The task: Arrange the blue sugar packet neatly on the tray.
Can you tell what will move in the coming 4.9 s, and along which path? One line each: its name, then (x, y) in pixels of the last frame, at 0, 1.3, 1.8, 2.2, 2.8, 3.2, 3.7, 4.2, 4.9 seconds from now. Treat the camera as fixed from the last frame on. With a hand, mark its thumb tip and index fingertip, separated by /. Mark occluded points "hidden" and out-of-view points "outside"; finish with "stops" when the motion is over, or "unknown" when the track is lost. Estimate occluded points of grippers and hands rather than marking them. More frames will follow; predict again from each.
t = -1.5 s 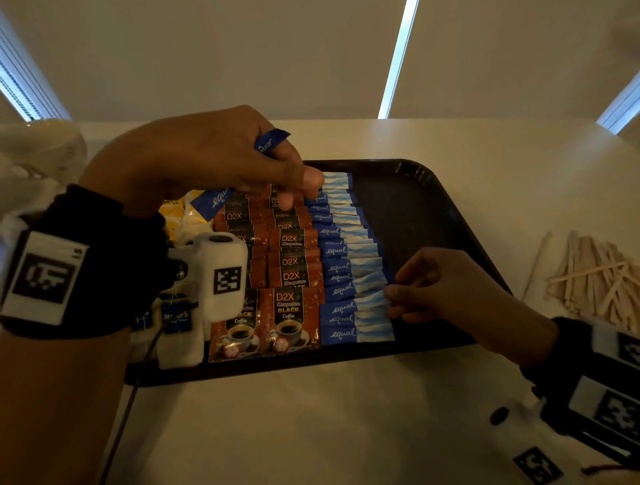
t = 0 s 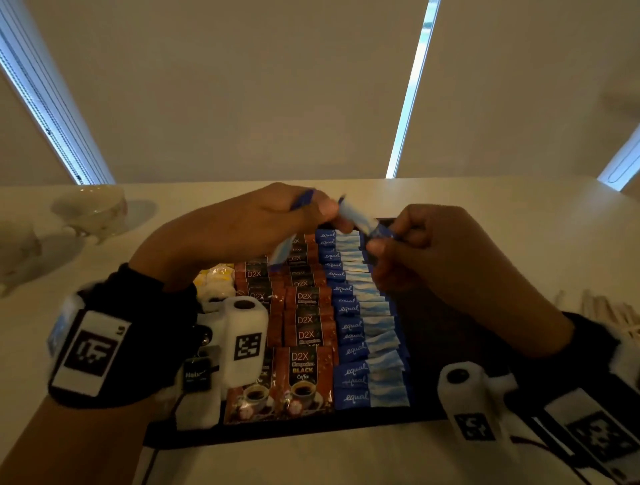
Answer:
pair of blue sugar packets: (352, 214) (320, 209) (320, 215) (308, 202) (310, 207) (336, 211) (364, 229) (393, 259) (375, 368)
left hand: (336, 197)/(353, 228) (325, 148)/(378, 169) (325, 136)/(384, 189) (305, 120)/(319, 185) (316, 122)/(320, 198) (333, 173)/(328, 196) (346, 215)/(337, 213) (374, 237)/(366, 240) (340, 179)/(340, 184)
right hand: (369, 243)/(377, 246) (314, 250)/(300, 249) (317, 257)/(286, 290) (318, 239)/(285, 265) (311, 250)/(289, 265) (347, 250)/(342, 259) (391, 243)/(393, 254) (429, 263)/(433, 263) (409, 375)/(411, 378)

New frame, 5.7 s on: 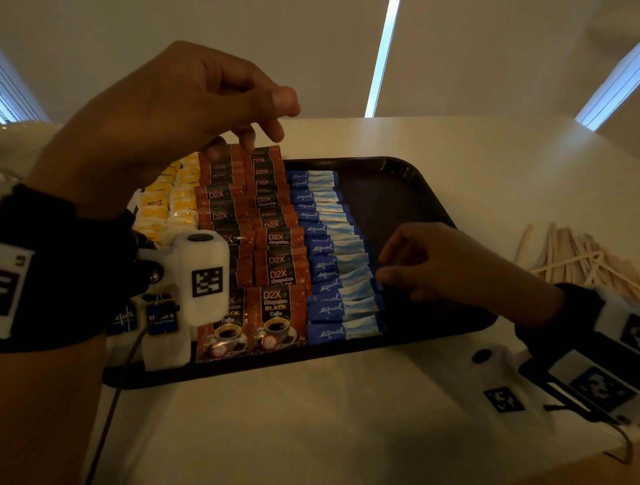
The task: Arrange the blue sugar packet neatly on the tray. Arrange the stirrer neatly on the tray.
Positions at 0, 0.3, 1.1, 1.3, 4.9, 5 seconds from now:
bundle of wooden stirrers: (582, 262) (582, 262) (582, 262) (582, 262) (610, 254) (613, 249)
left hand: (296, 87)/(304, 105) (293, 88)/(298, 105) (287, 86)/(293, 102) (291, 91)/(296, 107) (313, 161)/(318, 150) (316, 160)/(321, 150)
right hand: (372, 274)/(377, 261) (339, 296)/(324, 260) (355, 245)/(366, 215) (367, 234)/(365, 234) (582, 257)/(592, 270) (576, 251)/(583, 267)

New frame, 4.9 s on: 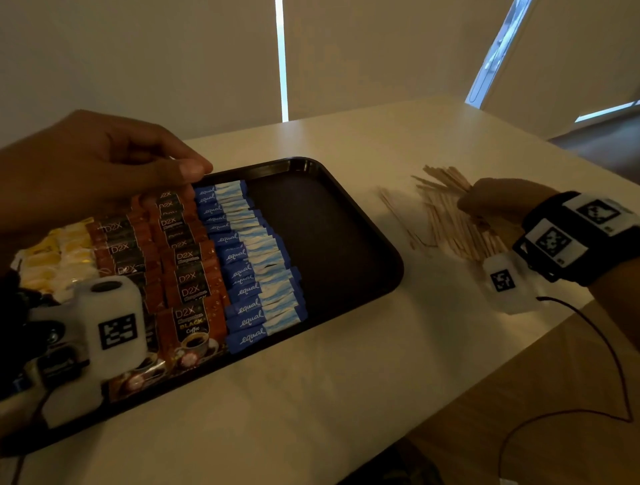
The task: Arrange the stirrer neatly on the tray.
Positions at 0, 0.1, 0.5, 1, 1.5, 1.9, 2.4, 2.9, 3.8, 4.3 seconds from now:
bundle of wooden stirrers: (468, 200) (469, 196) (427, 168) (150, 122) (161, 140) (146, 145) (166, 169) (156, 136) (153, 153) (188, 135)
left hand: (183, 171)/(196, 160) (184, 169)/(198, 160) (197, 145)/(216, 159) (2, 33)/outside (135, 62)/(163, 122) (170, 148)/(171, 157) (172, 178)/(186, 172) (173, 151)/(173, 156) (156, 169)/(159, 178) (1, 14)/(102, 48)
right hand: (464, 209)/(471, 218) (458, 205)/(465, 217) (387, 164)/(395, 184) (139, 153)/(185, 161) (144, 158)/(161, 156) (149, 168)/(139, 114) (153, 186)/(157, 154) (200, 18)/(163, 91) (160, 194)/(189, 191) (173, 147)/(192, 157)

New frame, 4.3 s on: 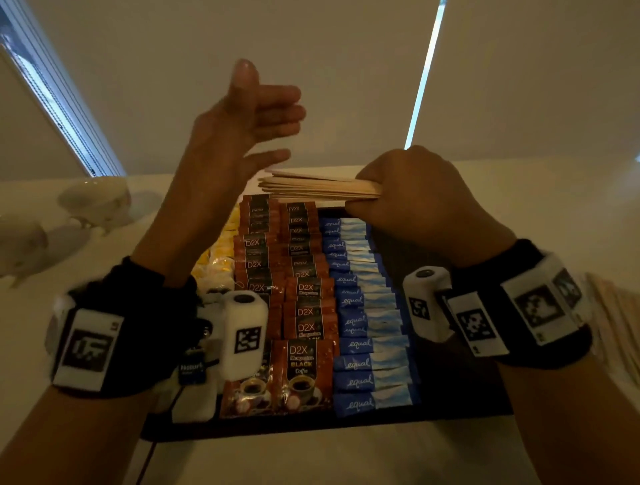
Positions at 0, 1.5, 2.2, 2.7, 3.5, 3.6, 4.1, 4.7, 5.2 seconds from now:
bundle of wooden stirrers: (355, 188) (331, 204) (324, 201) (318, 212) (426, 233) (425, 248) (415, 266) (419, 298) (420, 301)
left hand: (253, 80)/(310, 105) (308, 143)/(296, 196) (310, 120)/(318, 185) (311, 138)/(292, 206) (307, 112)/(326, 136) (320, 120)/(337, 145) (289, 97)/(305, 141) (292, 103)/(304, 142) (303, 121)/(309, 152)
right hand: (335, 193)/(345, 203) (310, 203)/(338, 199) (324, 185)/(334, 191) (300, 219)/(331, 210) (428, 254)/(427, 242) (431, 260)/(430, 257) (428, 276)/(432, 269) (410, 275)/(434, 252) (417, 275)/(436, 264)

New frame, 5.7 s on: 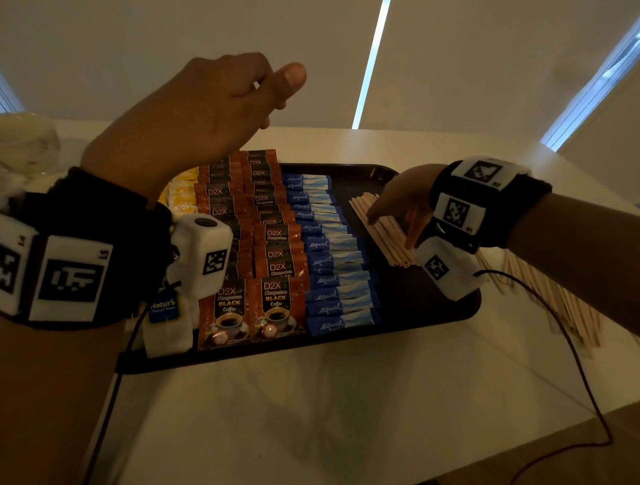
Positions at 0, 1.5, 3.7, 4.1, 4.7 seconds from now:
bundle of wooden stirrers: (558, 300) (525, 278) hidden hidden (565, 161)
left hand: (294, 60)/(282, 99) (309, 80)/(311, 105) (320, 116)/(297, 154) unknown
right hand: (373, 225)/(387, 210) (488, 225)/(517, 250) unknown

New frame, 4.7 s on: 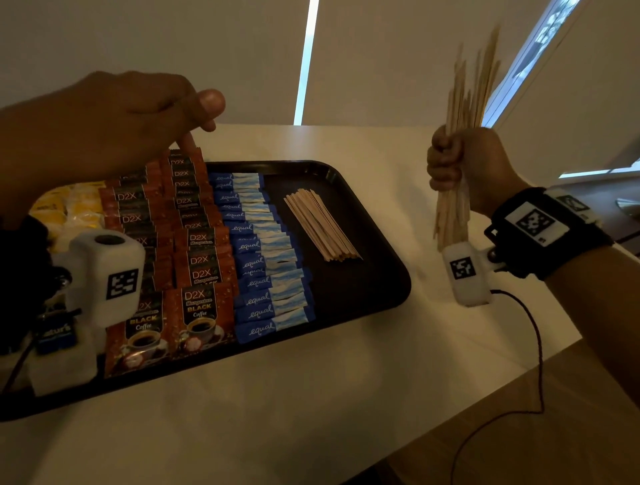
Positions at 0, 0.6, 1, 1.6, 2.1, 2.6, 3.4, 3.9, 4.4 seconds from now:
bundle of wooden stirrers: (463, 150) (340, 36) (336, 47) (310, 66) (322, 47) (283, 54) (218, 120) (195, 137) (197, 124)
left hand: (218, 91)/(213, 138) (243, 85)/(264, 166) (219, 90)/(240, 176) (224, 95)/(252, 178) (187, 65)/(223, 171) (188, 54)/(229, 164) (106, 0)/(171, 65) (191, 72)/(176, 142) (199, 109)/(206, 140)
right hand: (447, 161)/(451, 148) outside/(318, 31) outside/(307, 20) (294, 15)/(283, 53) (282, 8)/(282, 64) (227, 40)/(237, 89) (203, 128)/(220, 143) (172, 133)/(187, 124) (201, 133)/(184, 101)

